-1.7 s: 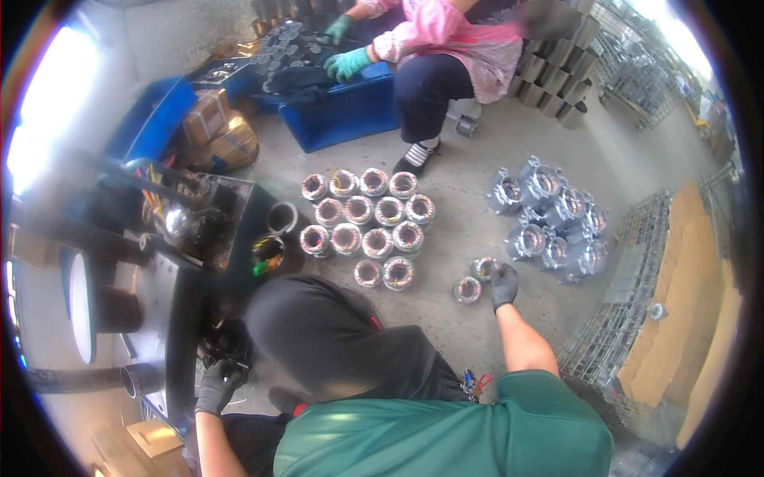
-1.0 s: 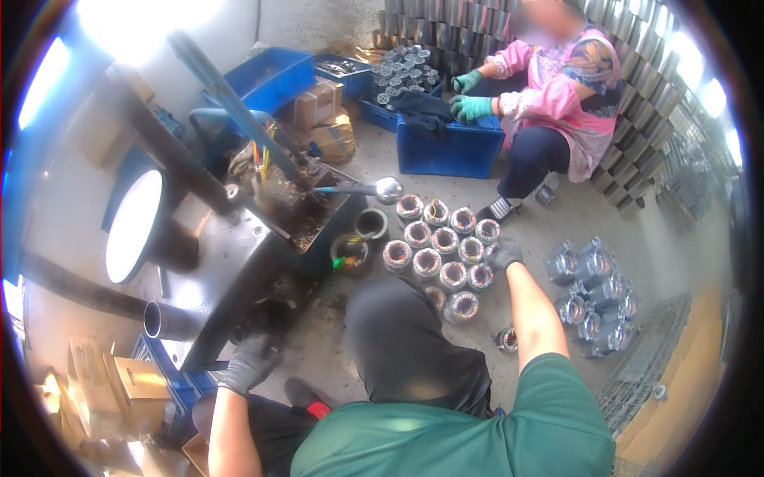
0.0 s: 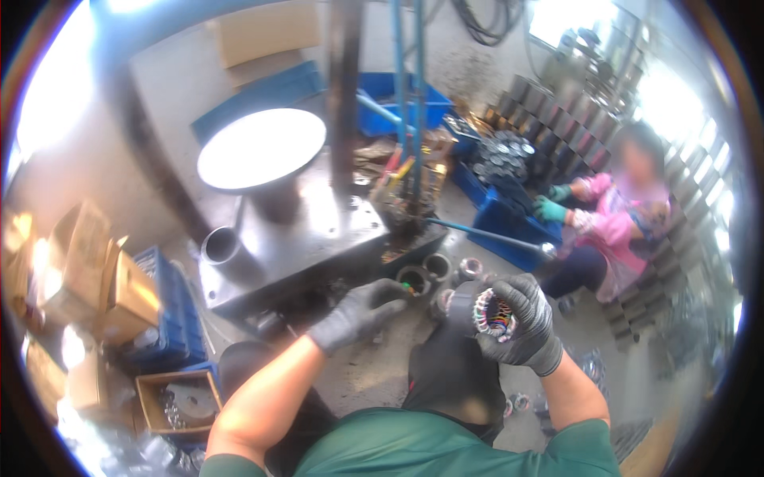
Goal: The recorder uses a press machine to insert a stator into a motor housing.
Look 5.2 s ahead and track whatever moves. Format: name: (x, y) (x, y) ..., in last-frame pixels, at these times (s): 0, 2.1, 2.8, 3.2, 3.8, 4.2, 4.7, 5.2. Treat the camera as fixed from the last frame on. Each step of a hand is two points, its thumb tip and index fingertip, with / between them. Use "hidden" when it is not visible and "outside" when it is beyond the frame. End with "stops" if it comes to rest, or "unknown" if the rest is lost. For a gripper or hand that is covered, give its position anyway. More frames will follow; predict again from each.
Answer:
copper-wound motor stator: (482, 310) hidden (376, 200) (373, 202) (388, 191) (341, 199) (349, 203) (348, 207)
aluminium motor housing: hidden outside (95, 428) (271, 274) (325, 221) (326, 228) stops
left hand: (404, 307)/(404, 289) outside (84, 427)/(76, 426) (250, 258)/(242, 255) (338, 235)/(298, 189) (357, 244)/(316, 198) stops
right hand: (486, 324)/(495, 284) (394, 181)/(385, 178) (369, 186)/(366, 190) (364, 198)/(369, 187) (399, 177)/(396, 152) (335, 201)/(339, 166) (345, 210)/(345, 176) (348, 218)/(342, 179)

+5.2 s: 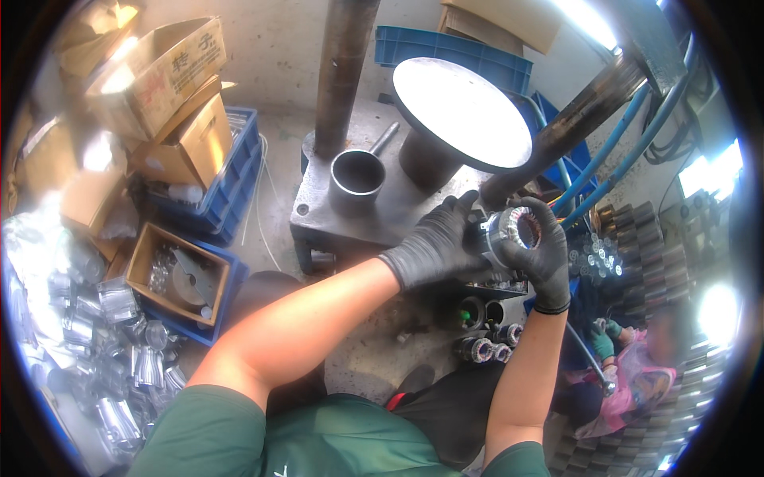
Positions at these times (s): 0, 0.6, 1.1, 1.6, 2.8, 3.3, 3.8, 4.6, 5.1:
copper-wound motor stator: (509, 234) (510, 238) (551, 297) (529, 43) (534, 45) (534, 45) hidden hidden hidden
aluminium motor housing: (479, 240) (486, 242) (547, 248) (531, 95) (543, 100) stops
steel pressing sleeve: (357, 181) (357, 181) (357, 181) (357, 181) (340, 153) outside (537, 27) (518, 27) (520, 22)
blue press lever with ball knob: (587, 353) (587, 353) (587, 353) (587, 353) (596, 311) (592, 299) (579, 320) (570, 332) (563, 336)
left hand: (484, 267)/(469, 192) (481, 271)/(463, 193) (490, 287)/(492, 220) (502, 76)/(459, 40) (351, 174)/(317, 116) (516, 13)/outside (551, 37)/(512, 8) (510, 64)/(470, 18) (509, 60)/(485, 19)
right hand: (501, 242)/(516, 203) (531, 233)/(525, 214) (572, 326)/(598, 268) (519, 270)/(539, 239) (624, 283)/(625, 283) (622, 280)/(624, 271) (599, 333)/(604, 317) (555, 371)/(559, 351) (547, 381)/(548, 367)

